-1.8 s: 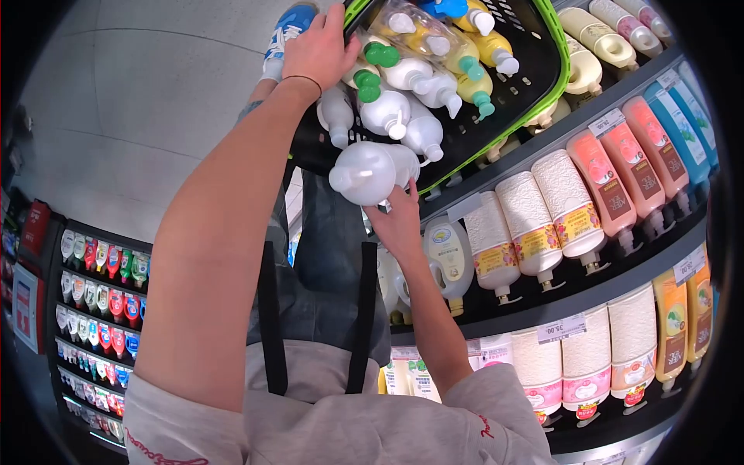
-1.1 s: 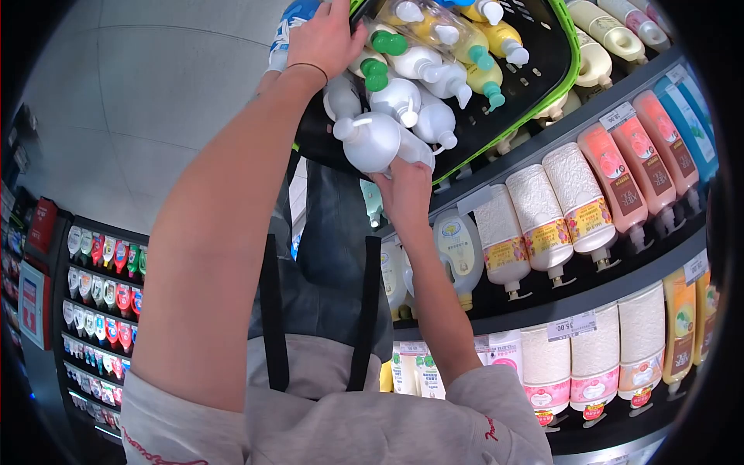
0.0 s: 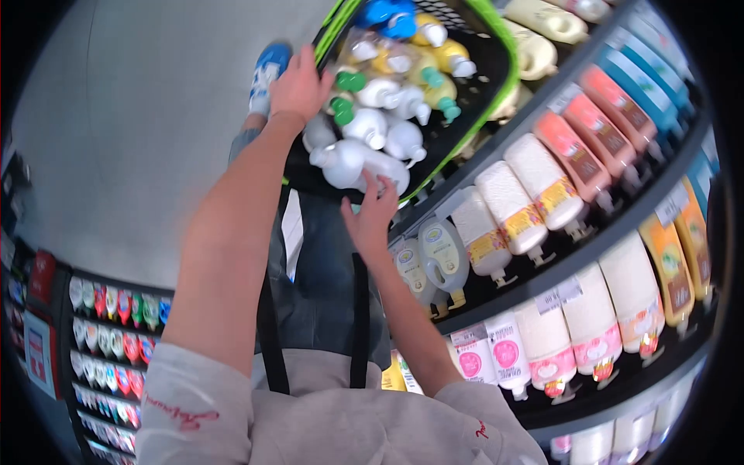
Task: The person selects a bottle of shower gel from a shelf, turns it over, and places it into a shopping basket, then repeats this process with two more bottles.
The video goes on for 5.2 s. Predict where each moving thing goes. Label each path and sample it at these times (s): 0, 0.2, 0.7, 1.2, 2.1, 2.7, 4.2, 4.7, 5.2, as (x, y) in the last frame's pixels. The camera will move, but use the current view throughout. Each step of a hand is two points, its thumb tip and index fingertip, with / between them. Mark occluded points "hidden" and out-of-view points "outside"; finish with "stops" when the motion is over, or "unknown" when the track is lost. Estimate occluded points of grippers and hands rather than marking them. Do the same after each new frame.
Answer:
white pump bottle: (364, 167) (382, 166) stops
cream shower gel bottle with lavender label: (592, 445) (592, 445) (592, 445) (592, 445) (588, 449) (583, 464) outside outside outside
left hand: (327, 70)/(309, 51) (317, 75)/(295, 49) (153, 123)/(149, 121) (238, 184)/(237, 164) (180, 191)/(175, 176) (189, 185)/(183, 168) outside outside outside
right hand: (349, 200)/(368, 173) (354, 252)/(380, 227) (373, 342)/(376, 329) outside/(531, 464) outside outside outside outside outside

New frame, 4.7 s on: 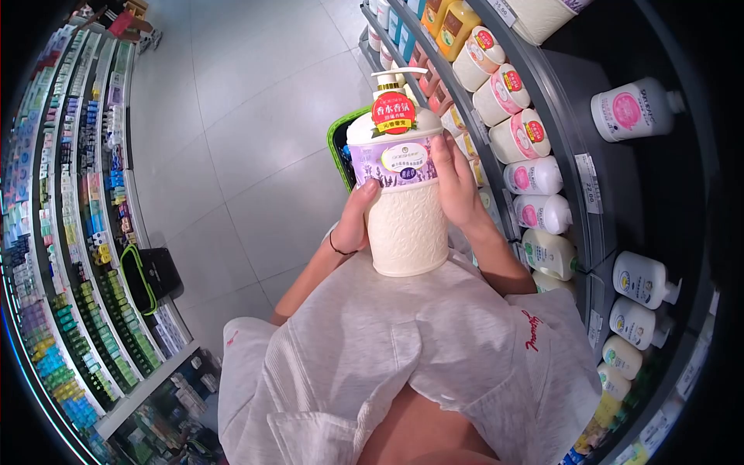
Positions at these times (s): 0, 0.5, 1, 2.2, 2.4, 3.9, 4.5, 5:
cream shower gel bottle with lavender label: (400, 186) (397, 186) (394, 183) (304, 177) (312, 184) (333, 115) (338, 108) (330, 109)
left hand: (371, 179)/(400, 166) (369, 177)/(399, 166) (360, 167)/(395, 163) (306, 163)/(334, 184) (299, 166)/(329, 176) (318, 355)/(321, 359) (361, 358)/(362, 362) unknown
right hand: (439, 138)/(417, 129) (444, 141)/(419, 133) (439, 148)/(426, 133) (430, 160)/(411, 150) (400, 188)/(380, 160) (374, 131)/(385, 127) (375, 117)/(380, 109) (377, 122)/(367, 109)

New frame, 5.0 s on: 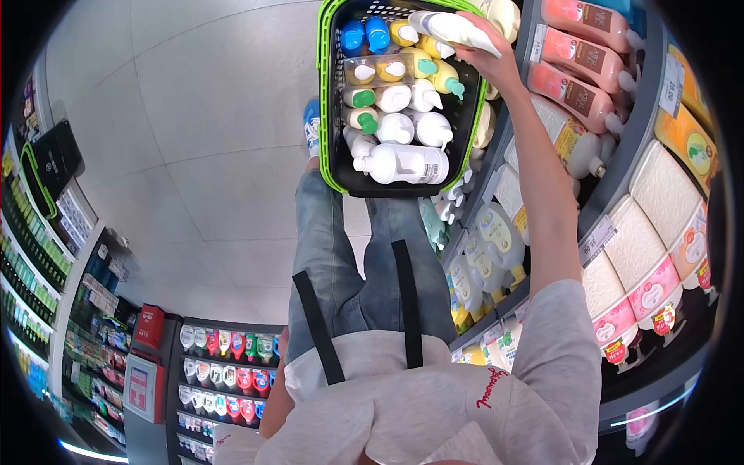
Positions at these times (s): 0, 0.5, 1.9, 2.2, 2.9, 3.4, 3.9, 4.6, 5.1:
right hand: (457, 49)/(458, 15) (443, 19)/outside (442, 279)/(446, 268) (471, 275)/(473, 263) unknown

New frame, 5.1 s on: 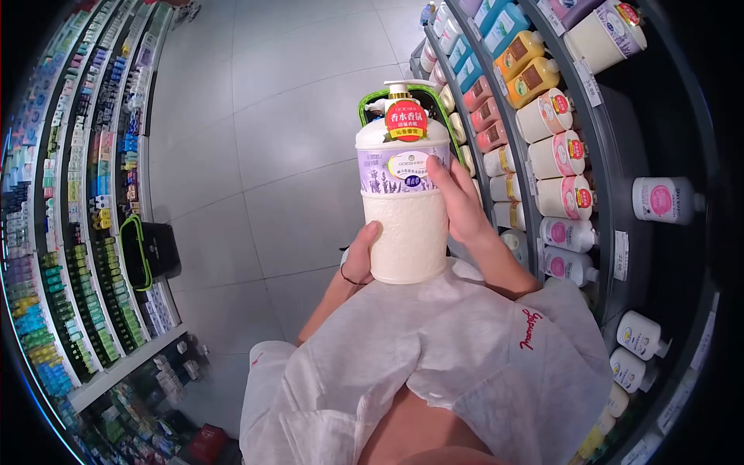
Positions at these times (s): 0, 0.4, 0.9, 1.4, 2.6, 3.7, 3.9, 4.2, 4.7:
cream shower gel bottle with lavender label: (405, 192) (437, 163) (467, 155) (484, 156) (490, 144) (490, 142) (485, 141) (485, 143) (451, 174)
left hand: (373, 219)/(399, 206) (424, 188)/(434, 180) (487, 178)/(461, 149) (503, 196)/(479, 150) (487, 162)/(462, 132) (494, 155)/(464, 129) (494, 156)/(468, 135) (490, 155)/(466, 136) (464, 163)/(484, 166)
right hand: (432, 158)/(416, 146) (479, 121)/(460, 115) (495, 113)/(471, 114) (500, 115)/(473, 123) (506, 95)/(471, 97) (506, 99)/(467, 100) (501, 98)/(468, 101) (504, 103)/(476, 104) (481, 111)/(454, 119)

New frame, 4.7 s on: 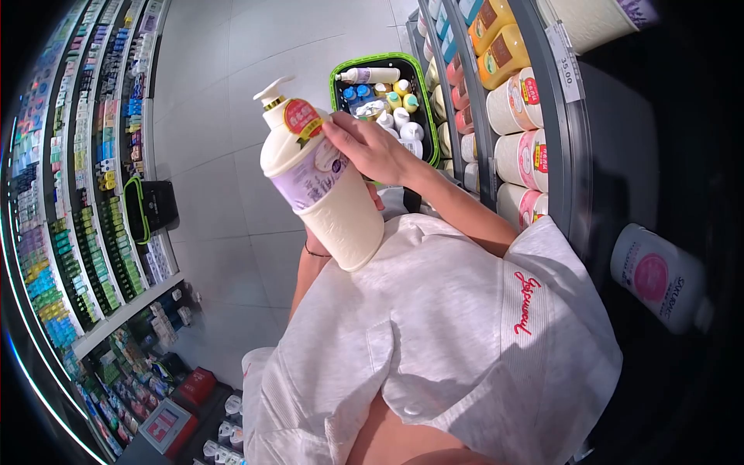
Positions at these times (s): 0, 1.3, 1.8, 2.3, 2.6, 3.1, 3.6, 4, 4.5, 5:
cream shower gel bottle with lavender label: (322, 186) (322, 176) (335, 171) (349, 140) (369, 92) (350, 78) (354, 91) (366, 98) stops
left hand: (328, 177)/(365, 177) (280, 199)/(318, 182) (281, 192)/(307, 183) (300, 163)/(312, 160) (310, 233)/(305, 230) (331, 284)/(331, 281) (332, 296)/(332, 294) (334, 290)/(332, 287) unknown
right hand: (333, 117)/(321, 122) (336, 185)/(315, 151) (373, 172)/(356, 132) (389, 135)/(387, 123) (381, 99)/(396, 88) (360, 86)/(373, 80) (370, 97)/(376, 94) (387, 98)/(390, 101) (391, 113)/(396, 114) (412, 155)/(412, 155)

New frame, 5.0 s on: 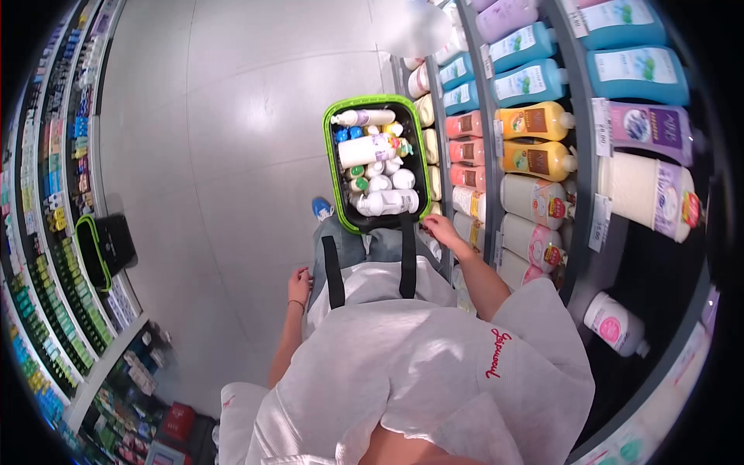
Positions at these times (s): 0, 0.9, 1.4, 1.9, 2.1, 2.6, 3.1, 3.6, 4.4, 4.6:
cream shower gel bottle with lavender label: (648, 193) (648, 193) (653, 197) (655, 198) (658, 214) (595, 398) (411, 309) (432, 303) (461, 267) (468, 285)
left hand: (306, 272)/(307, 268) (283, 242)/(285, 240) (277, 245)/(278, 242) (291, 223)/(290, 218) (288, 217)/(287, 212) (359, 196)/(369, 185) (379, 317)/(427, 341) (439, 326)/(465, 338) (444, 309)/(457, 283) (457, 335)/(443, 304)
right hand: (424, 222)/(422, 220) (670, 253)/(678, 263) (673, 202)/(680, 204) (666, 204)/(683, 213) (660, 216)/(686, 225) (562, 458)/(645, 426) (478, 384)/(480, 287) (497, 319)/(480, 243) (520, 274)/(486, 245) (531, 326)/(509, 272)

